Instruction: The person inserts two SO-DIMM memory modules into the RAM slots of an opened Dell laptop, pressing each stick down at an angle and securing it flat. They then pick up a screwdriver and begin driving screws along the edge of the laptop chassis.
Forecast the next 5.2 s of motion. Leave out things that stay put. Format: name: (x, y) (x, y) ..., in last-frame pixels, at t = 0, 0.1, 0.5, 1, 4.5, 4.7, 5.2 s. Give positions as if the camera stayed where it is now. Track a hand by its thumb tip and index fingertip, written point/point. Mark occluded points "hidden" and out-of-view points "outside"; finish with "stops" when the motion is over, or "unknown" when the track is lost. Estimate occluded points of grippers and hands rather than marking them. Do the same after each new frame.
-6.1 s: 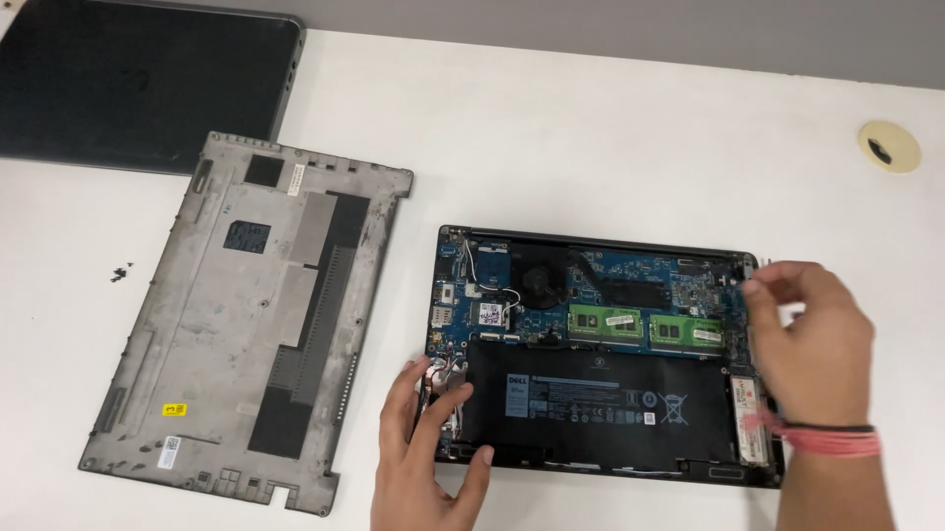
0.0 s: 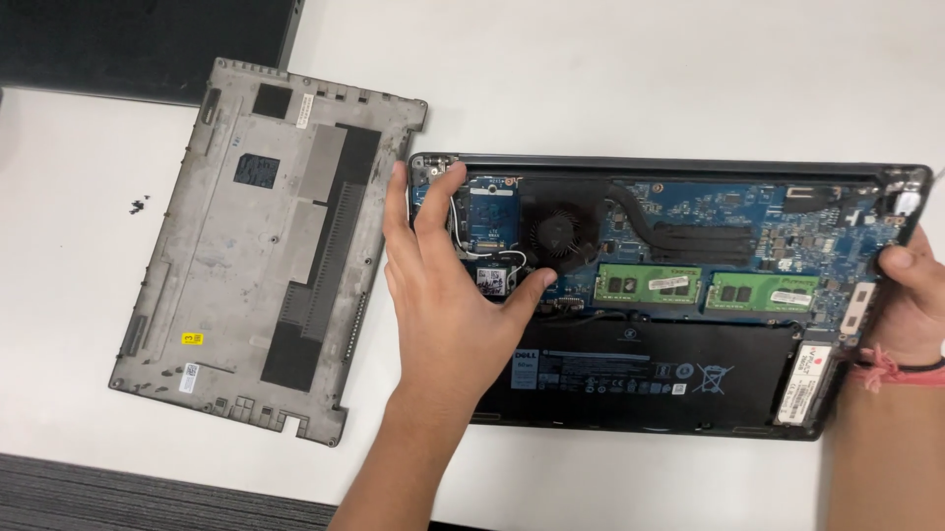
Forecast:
opened Dell laptop: (650, 295) (645, 298) (645, 304) (659, 320) (657, 350) (666, 357) (676, 361)
blue-handled screwdriver: (936, 180) (917, 205) (920, 229) outside hidden hidden hidden
left hand: (552, 274)/(451, 171) (537, 273)/(451, 167) (541, 280)/(456, 172) (499, 255)/(456, 178) (454, 395)/(420, 338) (459, 390)/(416, 334) (449, 398)/(426, 341)
right hand: (911, 247)/(869, 215) (881, 251)/(846, 222) (890, 253)/(861, 220) (923, 252)/(914, 226) unknown

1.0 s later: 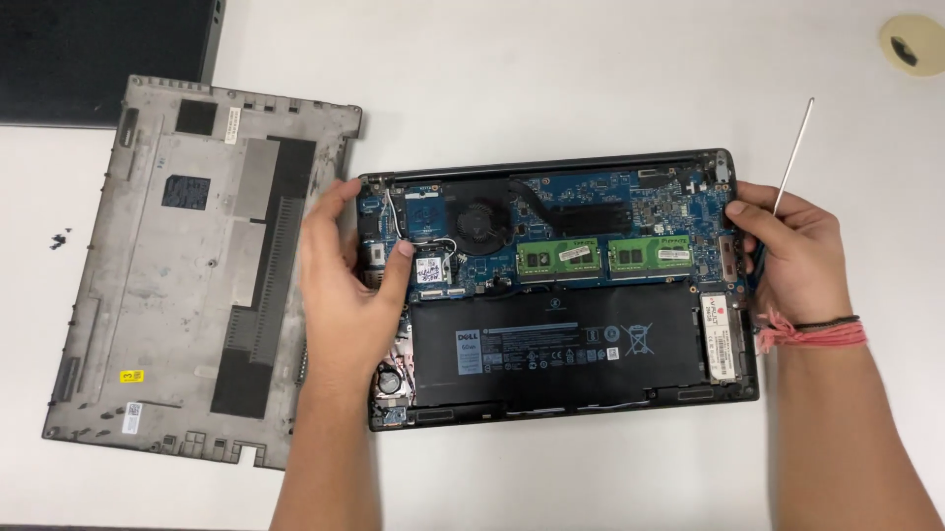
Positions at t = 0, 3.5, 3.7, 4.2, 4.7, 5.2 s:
opened Dell laptop: (554, 288) (539, 298) (549, 304) (557, 306) (575, 275) (570, 278)
blue-handled screwdriver: (777, 207) hidden hidden hidden (758, 272) (756, 275)
left hand: (408, 246)/(360, 180) (383, 374)/(343, 322) (387, 370)/(340, 322) (379, 379)/(350, 325) (364, 356)/(363, 328) (373, 361)/(359, 318)

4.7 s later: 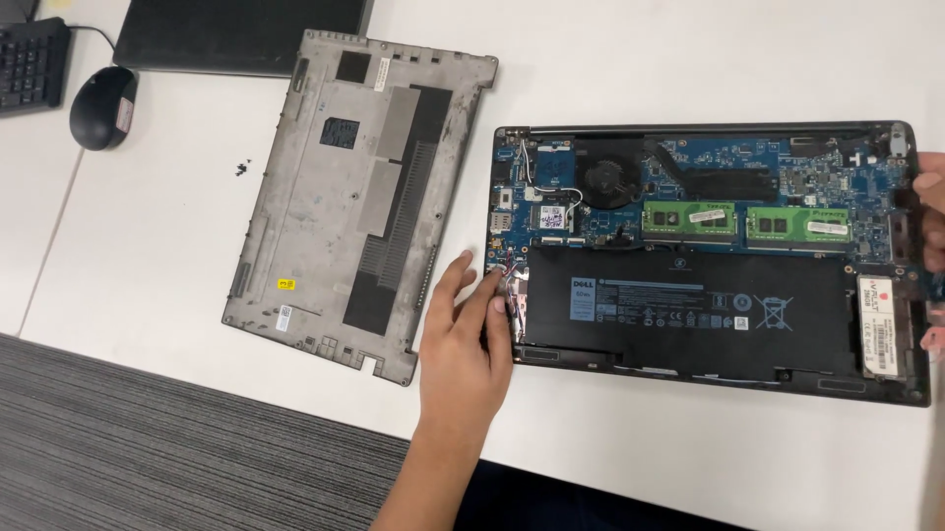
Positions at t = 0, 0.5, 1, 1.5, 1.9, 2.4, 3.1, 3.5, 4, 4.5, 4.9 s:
opened Dell laptop: (706, 258) (701, 260) (701, 261) (695, 252) (696, 255) (688, 254) (690, 250) (692, 251) (686, 252) stops
blue-handled screwdriver: (936, 283) (935, 284) (936, 287) outside outside outside outside outside outside outside outside
left hand: (496, 300)/(496, 276) (503, 307)/(492, 267) (508, 304)/(502, 263) (505, 301)/(498, 270) (505, 301)/(499, 270) (511, 301)/(500, 269) (497, 302)/(468, 242) (504, 306)/(458, 242) stops
right hand: (928, 264)/(914, 261) (900, 201)/(880, 214) (908, 192)/(883, 187) (924, 175)/(918, 164) (927, 179)/(925, 167) (928, 172)/(924, 159) (931, 218)/(930, 184) (932, 213)/(930, 183) (938, 239)/(934, 185) (939, 240)/(943, 189) (944, 241)/outside

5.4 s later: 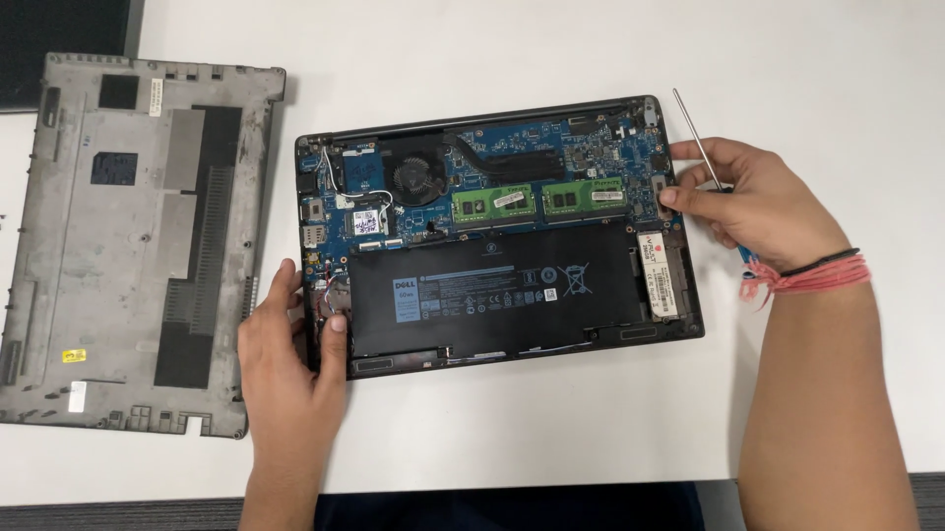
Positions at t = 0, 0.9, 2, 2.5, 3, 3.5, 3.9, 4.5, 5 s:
opened Dell laptop: (496, 240) (472, 274) (422, 328) (421, 314) (420, 300) (419, 285) (429, 287) (444, 279) (476, 260)
blue-handled screwdriver: (719, 184) (735, 180) (732, 172) (779, 176) outside (857, 248) (843, 258) (820, 235) (801, 192)
small black screw: hidden hidden hidden hidden (786, 256) (775, 271) (766, 283) (738, 277) (738, 277)
small black screw: hidden hidden hidden hidden (800, 195) (800, 195) (800, 195) (759, 237) (721, 260)
small black screw: hidden hidden hidden hidden (785, 189) (785, 189) (785, 189) (785, 189) (753, 214)
left hand: (333, 319)/(282, 267) (322, 334)/(274, 280) (241, 367)/(212, 340) unknown
right hand: (664, 199)/(667, 158) (683, 203)/(676, 158) (673, 213)/(678, 177) (712, 200)/(720, 171) (904, 232)/(913, 226) (799, 256)/(812, 248) (790, 273)/(795, 260) (777, 240)/(783, 228) (750, 192)/(760, 191)

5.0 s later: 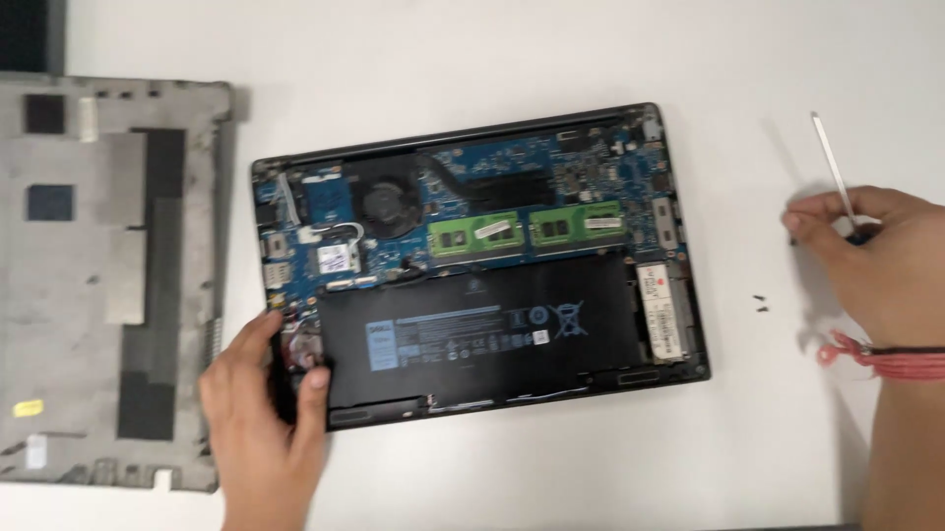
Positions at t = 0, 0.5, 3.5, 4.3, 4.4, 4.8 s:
opened Dell laptop: (478, 268) (478, 269) (504, 268) stops
blue-handled screwdriver: (852, 218) (888, 247) (848, 241) stops
small black screw: (793, 240) (778, 258) stops
few tiny black screws: hidden hidden outside outside (168, 244) (750, 413)
left hand: (318, 369)/(265, 320) (325, 365)/(274, 317) outside outside (150, 261)/(143, 243) (763, 456)/(770, 432)
right hand: (791, 216)/(802, 213) (816, 233)/(818, 235) (767, 266)/(758, 261) (758, 284)/(758, 265) (772, 282)/(774, 262) (923, 413)/(846, 356)

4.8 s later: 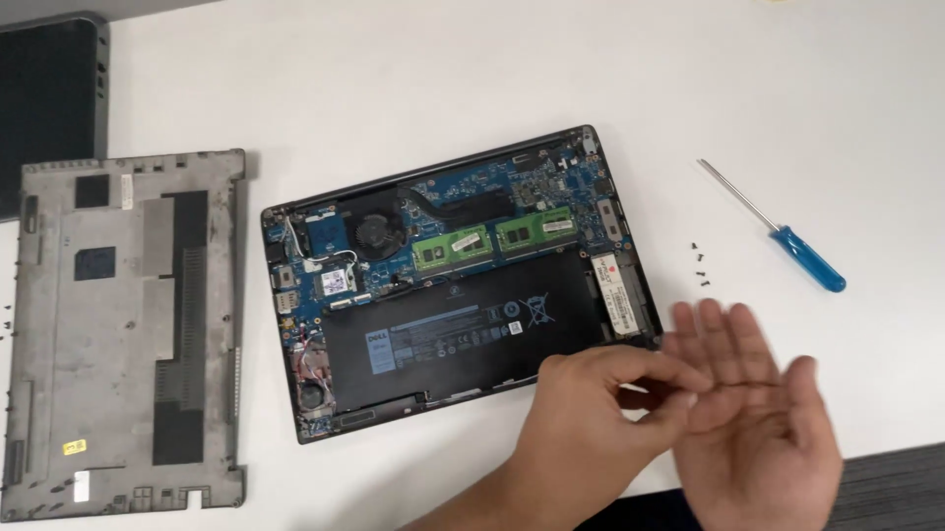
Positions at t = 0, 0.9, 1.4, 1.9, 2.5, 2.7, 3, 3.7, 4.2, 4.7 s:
blue-handled screwdriver: (774, 227) (774, 227) (792, 218) (797, 222) (790, 221) stops
few tiny black screws: (700, 388) (790, 341) (779, 304) stops
left hand: (678, 401)/(682, 380) (630, 388)/(645, 376) (400, 446)/(403, 445) (390, 444)/(396, 445) (407, 456)/(418, 452) (469, 456)/(480, 432) (533, 424)/(559, 374) (513, 428)/(535, 385) (549, 449)/(555, 442) (545, 455)/(544, 448)
right hand: (815, 353)/(745, 312) (874, 300)/(784, 280) outside/(850, 233) (832, 292)/(832, 251) (850, 294)/(836, 274) (881, 280)/(877, 266) (799, 305)/(800, 288) (773, 281)/(773, 268) (564, 457)/(562, 443) (560, 455)/(552, 445)

